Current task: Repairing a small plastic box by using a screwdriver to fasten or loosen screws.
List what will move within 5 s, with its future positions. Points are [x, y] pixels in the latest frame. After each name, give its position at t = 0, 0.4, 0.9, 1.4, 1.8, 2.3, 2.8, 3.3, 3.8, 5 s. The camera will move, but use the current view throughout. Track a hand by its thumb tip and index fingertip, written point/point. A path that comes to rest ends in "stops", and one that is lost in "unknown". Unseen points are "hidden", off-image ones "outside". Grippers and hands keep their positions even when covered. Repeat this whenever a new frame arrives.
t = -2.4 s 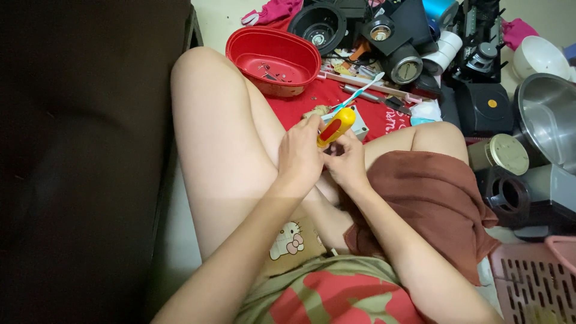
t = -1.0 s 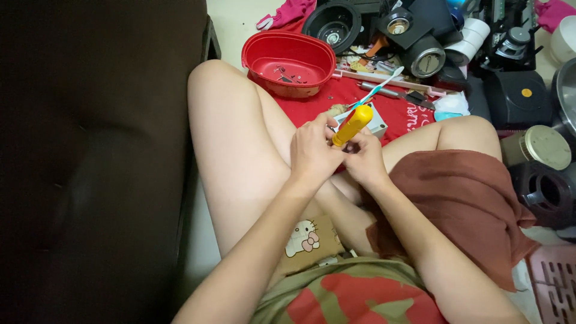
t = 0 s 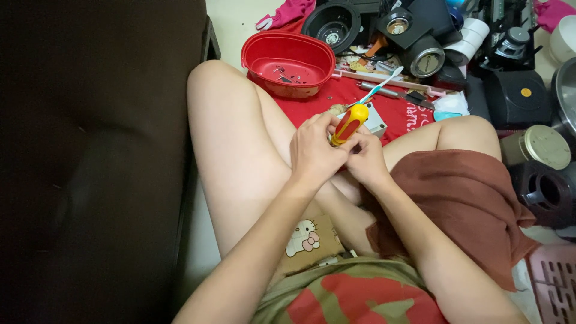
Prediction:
left hand: [353, 144]/[340, 131] [349, 150]/[345, 132] [350, 148]/[341, 133] [350, 146]/[344, 130] [347, 151]/[344, 130] [351, 148]/[342, 130] [350, 145]/[339, 128] [342, 149]/[340, 134] stops
right hand: [332, 152]/[333, 144] [336, 150]/[332, 141] [342, 142]/[333, 141] [334, 148]/[334, 147] [336, 149]/[330, 141] [338, 147]/[335, 142] [335, 148]/[334, 142] [333, 150]/[332, 142] stops

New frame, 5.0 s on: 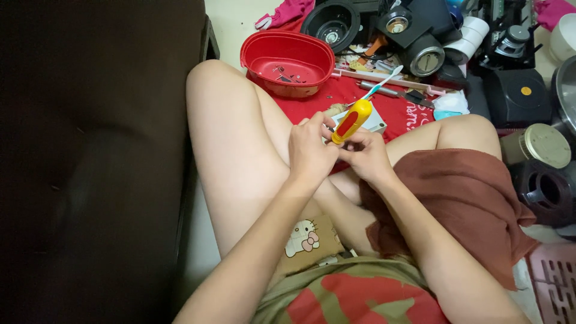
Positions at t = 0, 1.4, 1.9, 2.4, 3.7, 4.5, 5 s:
left hand: [342, 146]/[333, 132] [345, 145]/[333, 135] [346, 146]/[338, 134] [349, 148]/[336, 134] [347, 150]/[340, 133] [351, 145]/[340, 142] [349, 145]/[338, 137]
right hand: [330, 152]/[333, 142] [329, 155]/[333, 141] [329, 153]/[331, 139] [332, 151]/[331, 142] [332, 153]/[330, 140] [333, 154]/[335, 153] [336, 150]/[334, 146]

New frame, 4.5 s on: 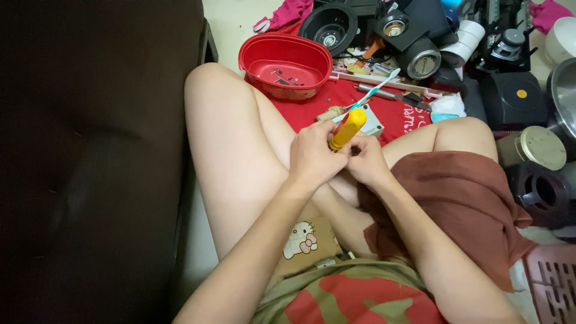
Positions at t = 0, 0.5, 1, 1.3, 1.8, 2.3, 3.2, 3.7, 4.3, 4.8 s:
right hand: [333, 155]/[335, 154] [336, 150]/[333, 147] [334, 154]/[336, 153] [331, 151]/[332, 148] [332, 153]/[332, 146] [331, 150]/[333, 152] [332, 150]/[334, 151] [336, 148]/[333, 149] [341, 142]/[332, 146] [338, 144]/[332, 146]

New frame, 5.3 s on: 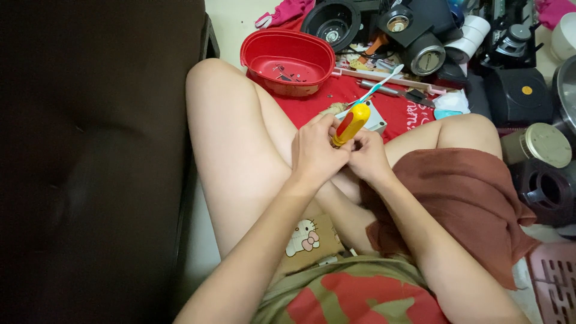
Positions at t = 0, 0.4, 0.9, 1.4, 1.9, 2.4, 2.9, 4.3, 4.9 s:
left hand: [349, 145]/[339, 135] [352, 146]/[341, 127] [351, 145]/[343, 127] [359, 150]/[347, 136] [356, 145]/[340, 124] [357, 151]/[349, 141] [355, 147]/[344, 127] [356, 149]/[345, 127] [344, 147]/[333, 123]

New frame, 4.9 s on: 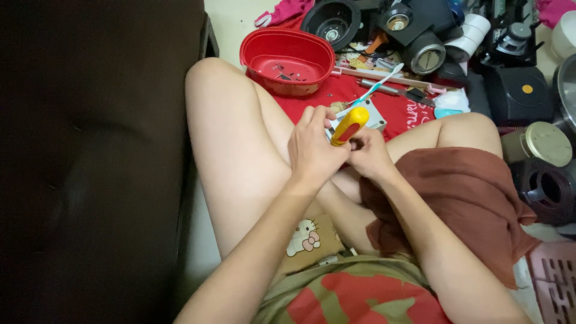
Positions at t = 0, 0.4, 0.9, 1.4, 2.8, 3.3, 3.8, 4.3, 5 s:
left hand: [344, 146]/[333, 122] [346, 150]/[337, 124] [356, 147]/[345, 126] [356, 147]/[345, 129] [352, 147]/[342, 131] stops

